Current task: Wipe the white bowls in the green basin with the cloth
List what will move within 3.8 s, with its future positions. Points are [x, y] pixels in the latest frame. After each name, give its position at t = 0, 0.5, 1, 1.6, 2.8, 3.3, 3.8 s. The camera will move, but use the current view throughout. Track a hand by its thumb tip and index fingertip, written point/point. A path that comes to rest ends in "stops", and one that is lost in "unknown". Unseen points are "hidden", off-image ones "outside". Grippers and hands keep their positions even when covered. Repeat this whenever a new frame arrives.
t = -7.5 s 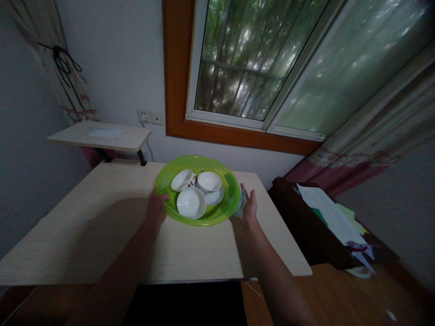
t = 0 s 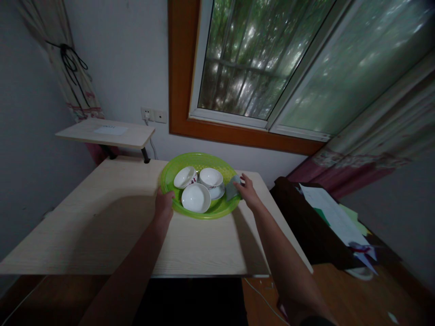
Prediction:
grey-blue cloth: [232, 187] [234, 192] [231, 182] [234, 186] [235, 187] [233, 186] [233, 198]
right hand: [233, 182]/[238, 175] [231, 191]/[230, 188] [231, 181]/[228, 178] [231, 192]/[229, 188] [232, 182]/[235, 179] [232, 180]/[230, 179] [230, 190]/[229, 189]

